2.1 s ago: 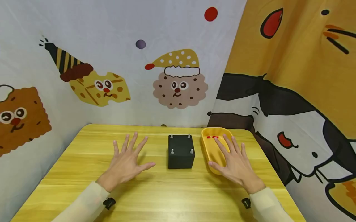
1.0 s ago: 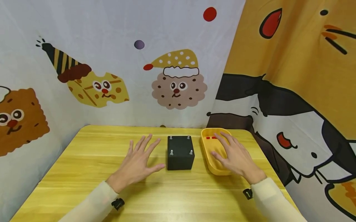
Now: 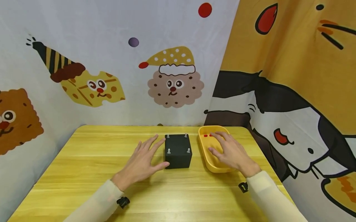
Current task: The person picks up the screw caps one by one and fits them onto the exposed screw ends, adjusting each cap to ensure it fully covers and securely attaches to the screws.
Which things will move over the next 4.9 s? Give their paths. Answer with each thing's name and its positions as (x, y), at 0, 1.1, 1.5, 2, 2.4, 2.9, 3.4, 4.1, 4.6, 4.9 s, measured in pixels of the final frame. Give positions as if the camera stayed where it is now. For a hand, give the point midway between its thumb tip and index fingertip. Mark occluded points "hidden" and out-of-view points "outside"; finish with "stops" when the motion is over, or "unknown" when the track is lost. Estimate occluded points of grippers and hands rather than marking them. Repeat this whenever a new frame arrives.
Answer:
right hand: (211, 141) (209, 138) (210, 138) (208, 137) stops

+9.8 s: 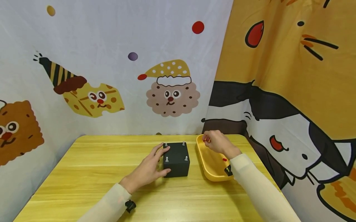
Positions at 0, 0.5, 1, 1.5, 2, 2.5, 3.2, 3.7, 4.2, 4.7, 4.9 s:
small red screw cap: (204, 141) (204, 140) (204, 140) (203, 140) (202, 141) (199, 141) (197, 142) (195, 142) stops
right hand: (205, 142) (205, 142) (204, 143) (203, 142) (202, 143) (200, 144) (198, 144) (196, 145) (195, 145) stops

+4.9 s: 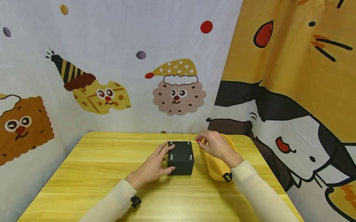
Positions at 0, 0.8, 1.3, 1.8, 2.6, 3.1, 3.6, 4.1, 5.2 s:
small red screw cap: (198, 141) (196, 140) (195, 139) (195, 139) (193, 138) (192, 138) (192, 137) stops
right hand: (198, 143) (196, 142) (195, 142) (195, 142) (193, 142) (191, 140) stops

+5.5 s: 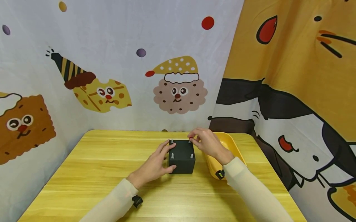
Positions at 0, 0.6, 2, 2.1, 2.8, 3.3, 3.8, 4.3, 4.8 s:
right hand: (190, 140) (190, 141) (190, 141) (190, 141) (190, 142) (191, 142) (192, 141) (197, 142) (199, 141)

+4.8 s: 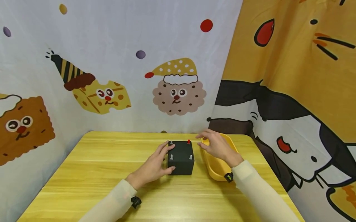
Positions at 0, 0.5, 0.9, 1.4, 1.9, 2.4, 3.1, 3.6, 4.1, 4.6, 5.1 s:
right hand: (198, 142) (202, 142) (204, 143) (208, 142) (211, 142) stops

